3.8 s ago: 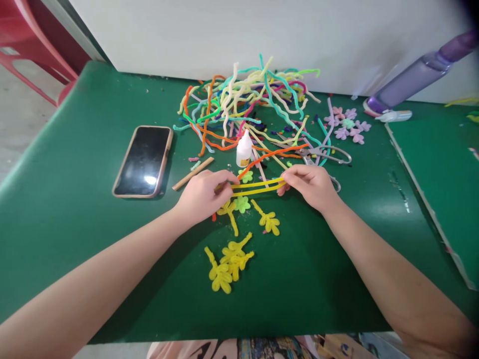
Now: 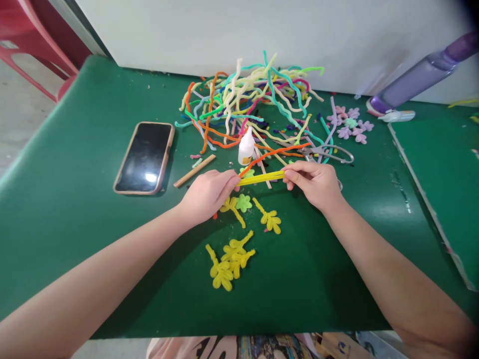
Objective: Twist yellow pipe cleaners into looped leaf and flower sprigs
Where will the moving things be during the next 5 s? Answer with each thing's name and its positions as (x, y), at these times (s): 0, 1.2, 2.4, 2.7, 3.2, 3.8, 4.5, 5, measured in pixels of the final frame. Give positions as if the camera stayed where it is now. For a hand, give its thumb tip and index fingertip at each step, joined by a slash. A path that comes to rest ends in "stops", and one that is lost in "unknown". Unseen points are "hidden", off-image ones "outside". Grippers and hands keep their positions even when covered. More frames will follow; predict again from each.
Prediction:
folded yellow pipe cleaner: (257, 178) (255, 165) (258, 165) (258, 165) (258, 165) (258, 167) (263, 177) (261, 176)
left hand: (236, 179)/(235, 191) (230, 169)/(232, 157) (231, 169)/(230, 164) (230, 169)/(230, 166) (231, 168)/(232, 166) (230, 168)/(231, 168) (237, 179)/(237, 175) (235, 178)/(236, 173)
right hand: (285, 173)/(281, 173) (289, 166)/(287, 167) (291, 165)/(289, 166) (291, 164)/(290, 166) (291, 164)/(290, 166) (290, 168)/(287, 166) (276, 183)/(272, 168) (278, 182)/(270, 176)

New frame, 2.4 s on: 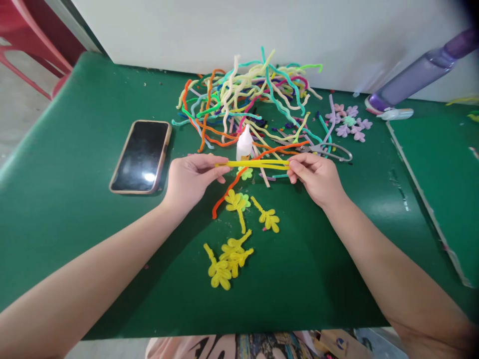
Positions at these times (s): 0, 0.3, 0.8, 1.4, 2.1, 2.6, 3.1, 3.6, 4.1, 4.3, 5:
folded yellow pipe cleaner: (256, 164) (256, 163) (256, 164) (256, 166) (261, 175) (259, 175) (253, 174) (252, 176) (249, 180) (250, 181) (234, 218)
left hand: (229, 168)/(228, 163) (228, 167)/(228, 164) (228, 166)/(229, 165) (227, 167)/(229, 167) (234, 178)/(234, 174) (233, 176)/(234, 172) (234, 175)/(233, 162) (230, 169)/(229, 171) (226, 165)/(221, 173) (224, 160)/(220, 168) (229, 165)/(225, 176)
right hand: (289, 163)/(287, 164) (289, 162)/(288, 165) (289, 162)/(288, 165) (288, 166)/(285, 164) (274, 181)/(270, 166) (276, 181)/(268, 174) (276, 184)/(268, 178) (275, 188)/(266, 182) (272, 192)/(265, 190) (274, 192)/(267, 172) (229, 173)/(233, 179)

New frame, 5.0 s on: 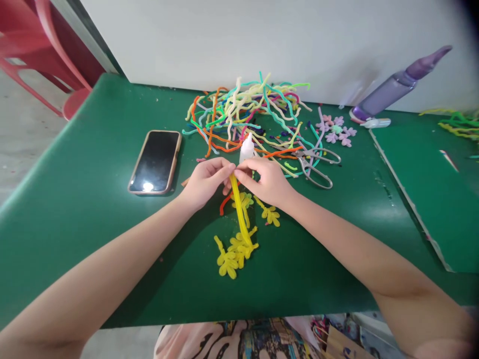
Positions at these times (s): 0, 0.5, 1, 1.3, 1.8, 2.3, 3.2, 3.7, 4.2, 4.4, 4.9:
folded yellow pipe cleaner: (240, 211) (241, 212) (243, 207) (243, 196) (244, 190) (244, 191) (250, 186) stops
left hand: (235, 165)/(232, 175) (240, 168)/(234, 178) (241, 164)/(236, 176) (245, 150)/(242, 163) (243, 150)/(246, 158) (243, 152)/(247, 157) (243, 153)/(246, 154) (244, 152)/(244, 156) (242, 153)/(248, 155) stops
right hand: (236, 172)/(238, 178) (238, 177)/(255, 186) (239, 179)/(249, 185) (243, 171)/(248, 179) (244, 166)/(246, 175) stops

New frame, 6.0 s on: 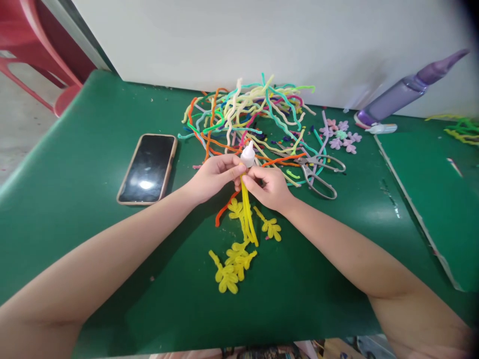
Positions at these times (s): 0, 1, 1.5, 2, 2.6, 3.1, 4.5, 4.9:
folded yellow pipe cleaner: (247, 207) (247, 212) (248, 211) (247, 211) (248, 214) (249, 214) (233, 261) (224, 257)
yellow looped leaf sprig: (269, 225) (269, 225) (269, 225) (269, 225) (269, 225) (269, 225) (268, 221) (277, 208)
yellow looped leaf sprig: (225, 275) (225, 275) (225, 275) (225, 275) (225, 275) (225, 275) (210, 257) (221, 227)
yellow looped leaf sprig: (236, 251) (236, 251) (236, 251) (236, 251) (236, 251) (236, 251) (235, 242) (239, 218)
yellow looped leaf sprig: (242, 262) (242, 262) (242, 262) (242, 262) (242, 262) (242, 262) hidden (244, 225)
yellow looped leaf sprig: (237, 209) (237, 209) (237, 209) (237, 209) (237, 209) (237, 209) (235, 207) (231, 196)
left hand: (247, 168)/(245, 175) (248, 170)/(242, 177) (248, 169)/(242, 178) (248, 169)/(241, 177) (248, 171)/(242, 180) (252, 173)/(245, 180) (217, 200)/(216, 212) (210, 196)/(208, 206)
right hand: (244, 179)/(254, 191) (290, 99)/(279, 125) (271, 114)/(266, 135) (308, 84)/(280, 97) (288, 241)/(284, 205) (287, 241)/(284, 206) (250, 308)/(228, 271) (234, 296)/(212, 267)

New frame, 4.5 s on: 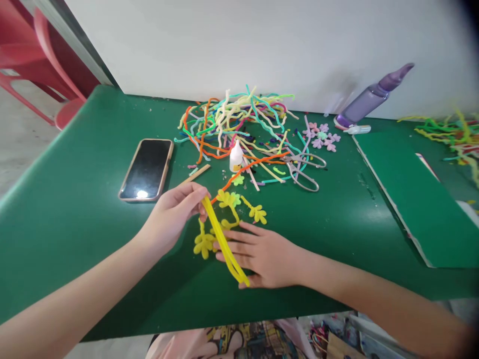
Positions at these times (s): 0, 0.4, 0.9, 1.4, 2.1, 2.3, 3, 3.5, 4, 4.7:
folded yellow pipe cleaner: (222, 241) (215, 239) (221, 236) (235, 238) (247, 236) (247, 237) (242, 244) stops
yellow looped leaf sprig: (256, 211) (265, 200) stops
yellow looped leaf sprig: (203, 242) (213, 217) (201, 204) stops
yellow looped leaf sprig: (224, 225) (226, 202) (230, 202) (230, 202) hidden hidden hidden hidden hidden hidden
yellow looped leaf sprig: (226, 199) (222, 190) stops
left hand: (207, 190)/(207, 200) (201, 187)/(200, 196) (209, 182)/(208, 191) (220, 184)/(219, 194) (233, 200)/(235, 205) (233, 205)/(235, 211) (236, 211)/(231, 220) (237, 214)/(231, 225) (239, 212)/(231, 223) (239, 215)/(235, 226)
right hand: (239, 286)/(220, 257) (225, 276)/(205, 252) (216, 321)/(192, 277) (235, 232)/(220, 233) (236, 221)/(237, 230) (237, 221)/(238, 230) (238, 217)/(240, 224) (238, 218)/(241, 224) (241, 214)/(243, 220) (241, 214)/(243, 220)

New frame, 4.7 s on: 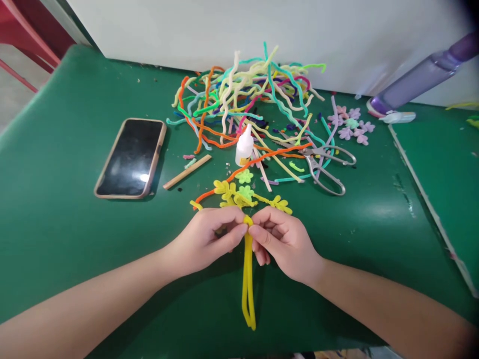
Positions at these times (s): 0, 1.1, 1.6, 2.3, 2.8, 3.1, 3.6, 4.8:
folded yellow pipe cleaner: (248, 272) (244, 269) (240, 269) (244, 266) (242, 266) (242, 264) (240, 268) (244, 269)
left hand: (247, 227)/(241, 241) (246, 219)/(239, 235) (245, 219)/(240, 236) (248, 233)/(241, 244) (245, 232)/(240, 246) (244, 230)/(239, 244) (242, 225)/(242, 227) (246, 231)/(240, 231)
right hand: (251, 228)/(252, 235) (251, 223)/(252, 227) (248, 221)/(250, 225) (252, 221)/(253, 221) (250, 225)/(251, 229) (251, 224)/(250, 227) (249, 230)/(251, 233) (249, 230)/(247, 235)

